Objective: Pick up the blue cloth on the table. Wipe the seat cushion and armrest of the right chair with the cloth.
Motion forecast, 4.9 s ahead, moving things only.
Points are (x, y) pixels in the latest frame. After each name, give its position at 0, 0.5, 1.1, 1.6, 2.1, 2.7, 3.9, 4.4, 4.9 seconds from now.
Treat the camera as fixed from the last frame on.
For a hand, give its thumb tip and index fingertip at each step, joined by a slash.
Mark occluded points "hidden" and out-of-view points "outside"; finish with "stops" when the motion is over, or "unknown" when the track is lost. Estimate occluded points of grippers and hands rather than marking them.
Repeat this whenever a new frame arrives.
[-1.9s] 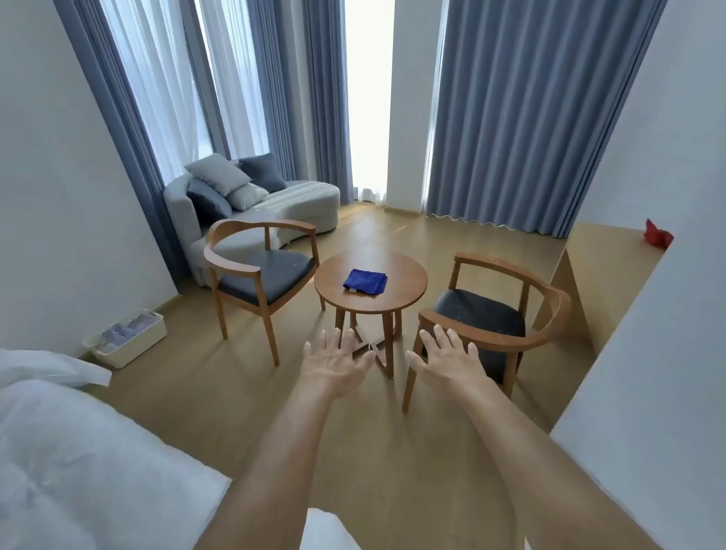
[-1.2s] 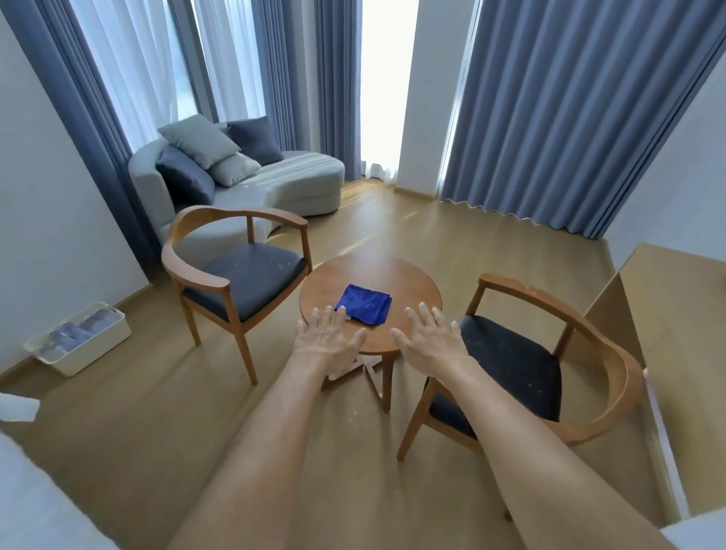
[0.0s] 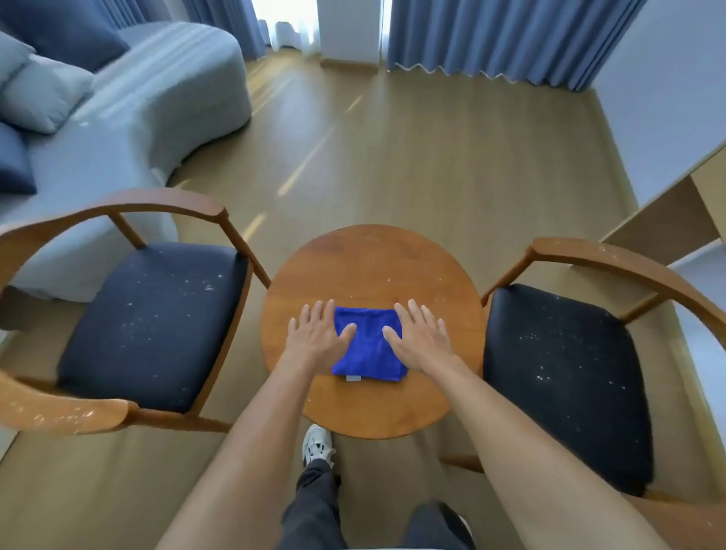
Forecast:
blue cloth: (370, 342) (370, 342) (368, 345) (369, 350) (367, 356) (372, 368) (614, 356) (566, 349) (527, 343)
left hand: (351, 321)/(328, 297) (346, 326)/(340, 302) (343, 312)/(348, 296) (331, 340)/(342, 334) (328, 342)/(329, 344) (308, 340)/(310, 338) (542, 344)/(540, 329) (528, 350)/(520, 330) (499, 348)/(503, 333)
right hand: (387, 324)/(400, 301) (383, 329)/(394, 314) (395, 331)/(392, 313) (399, 349)/(396, 343) (371, 372)/(355, 345) (379, 391)/(356, 353) (612, 359)/(630, 332) (565, 354)/(576, 330) (507, 344)/(519, 323)

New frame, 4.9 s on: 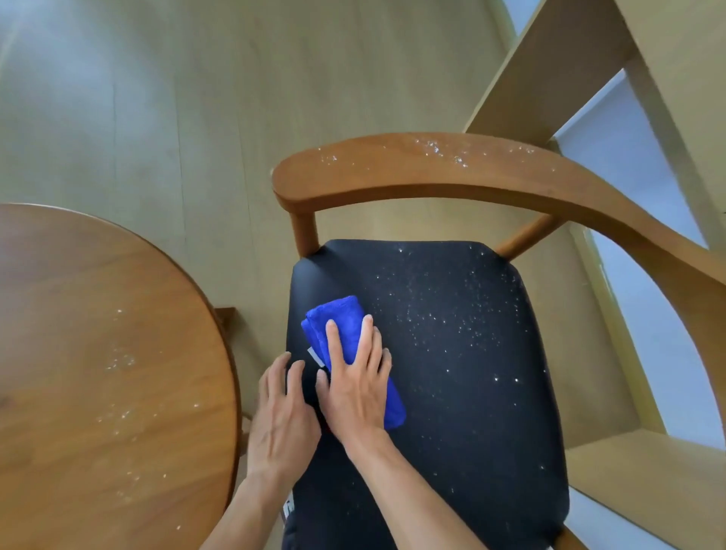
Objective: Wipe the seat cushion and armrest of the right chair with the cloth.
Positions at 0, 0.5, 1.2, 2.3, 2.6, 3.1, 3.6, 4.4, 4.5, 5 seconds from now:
blue cloth: (354, 359) (412, 334) (409, 352) (469, 287) (510, 314) (448, 263) (483, 297) (506, 292) (505, 308) (385, 282)
left hand: (295, 402)/(298, 368) (324, 399)/(325, 350) (321, 385)/(325, 333) (362, 388)/(345, 328) (362, 388)/(346, 324) (363, 387)/(347, 323) (366, 394)/(349, 325) (375, 362)/(344, 330) (365, 389)/(346, 329) (376, 371)/(347, 329)
right hand: (318, 377)/(334, 328) (412, 323)/(392, 304) (408, 357)/(386, 323) (467, 287)/(458, 257) (508, 304)/(528, 283) (442, 251)/(435, 226) (474, 294)/(486, 267) (503, 291)/(498, 257) (503, 309)/(507, 276) (374, 289)/(373, 253)

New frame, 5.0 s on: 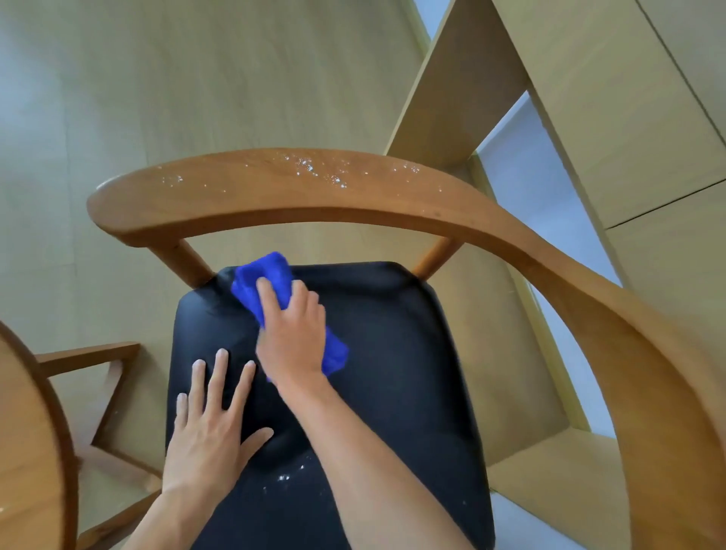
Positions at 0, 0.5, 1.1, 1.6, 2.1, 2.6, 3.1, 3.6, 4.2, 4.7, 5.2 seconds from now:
blue cloth: (287, 314) (436, 358) (405, 334) (249, 366) (237, 319) (347, 509) (337, 497) (357, 433) (424, 398) (425, 400) (381, 485)
left hand: (278, 418)/(246, 370) (270, 439)/(240, 374) (233, 421)/(223, 369) (197, 447)/(201, 420) (201, 450)/(199, 431) (208, 420)/(225, 369) (243, 466)/(226, 374) (248, 471)/(228, 375) (245, 466)/(225, 374) (249, 504)/(249, 421) (247, 505)/(248, 422)
right hand: (274, 323)/(271, 282) (428, 351)/(447, 326) (400, 333)/(400, 301) (254, 388)/(215, 354) (235, 328)/(192, 297) (350, 488)/(313, 514) (359, 496)/(301, 492) (347, 454)/(340, 404) (428, 410)/(411, 370) (408, 402)/(412, 371) (376, 483)/(349, 474)

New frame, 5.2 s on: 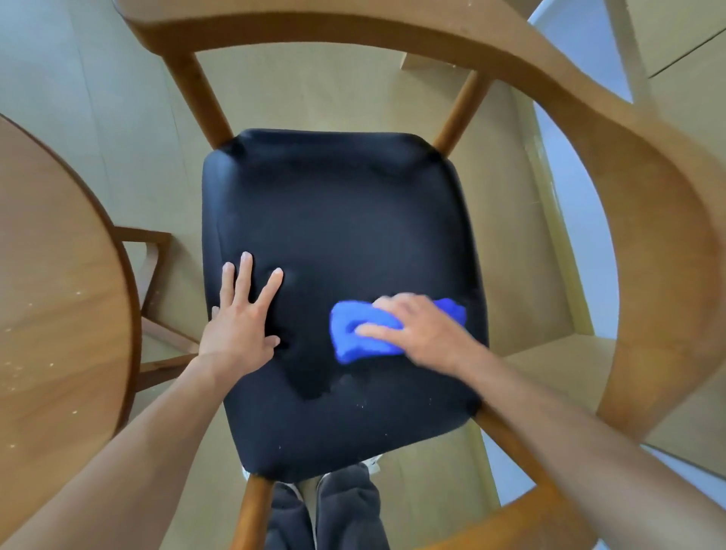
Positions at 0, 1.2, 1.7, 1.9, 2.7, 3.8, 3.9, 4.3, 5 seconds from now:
blue cloth: (391, 328) (363, 383) (336, 396) (292, 413) (335, 447) (401, 370) (446, 324) (414, 409) (465, 345)
left hand: (276, 333)/(274, 265) (274, 334)/(273, 266) (276, 334)/(274, 266) (261, 323)/(272, 267) (271, 327)/(273, 264) stops
right hand: (387, 326)/(364, 318) (355, 392)/(337, 372) (337, 419)/(302, 387) (302, 414)/(255, 421) (342, 468)/(337, 486) (419, 373)/(392, 395) (465, 329)/(429, 349) (439, 442)/(435, 449) (482, 368)/(457, 385)

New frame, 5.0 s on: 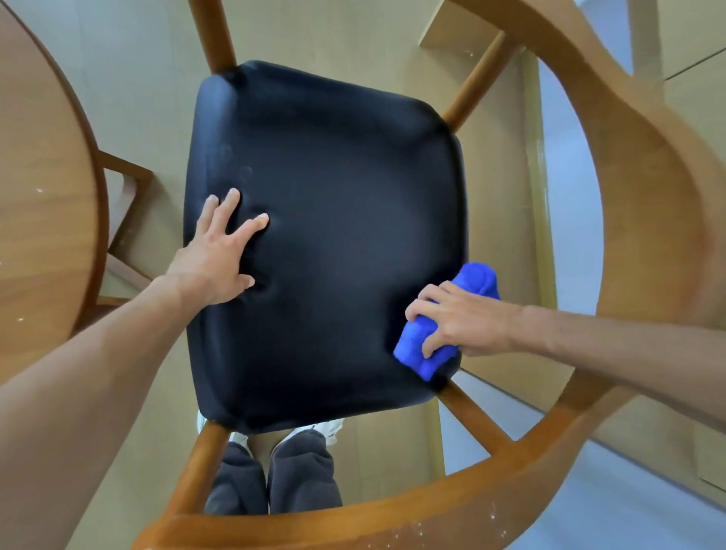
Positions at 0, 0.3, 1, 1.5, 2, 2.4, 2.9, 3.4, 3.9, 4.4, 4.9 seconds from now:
blue cloth: (445, 321) (357, 330) (347, 192) (301, 252) (291, 239) (208, 125) (236, 333) (208, 291) (212, 126) (277, 180) (250, 291)
left hand: (250, 276)/(258, 211) (250, 276)/(258, 211) (251, 272)/(262, 207) (288, 213)/(254, 178) (317, 273)/(325, 225) (228, 116)/(237, 80) (231, 335)/(275, 334) (224, 294)/(223, 250) (210, 86)/(204, 53) (290, 193)/(308, 159) (279, 296)/(280, 285)
right hand: (458, 345)/(431, 357) (353, 326)/(326, 326) (357, 195)/(335, 160) (363, 206)/(369, 176) (374, 243)/(391, 213) stops

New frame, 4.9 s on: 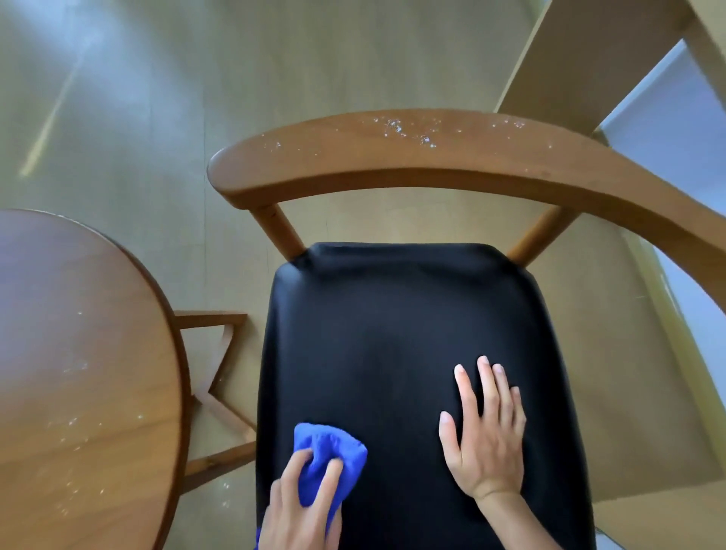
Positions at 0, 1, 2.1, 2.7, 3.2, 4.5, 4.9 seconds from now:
blue cloth: (315, 482) (364, 420) outside hidden hidden hidden hidden
left hand: (346, 488)/(347, 470) (378, 427)/(407, 400) outside/(363, 472) unknown
right hand: (449, 409)/(466, 367) (453, 408)/(466, 366) (431, 468)/(403, 435) unknown

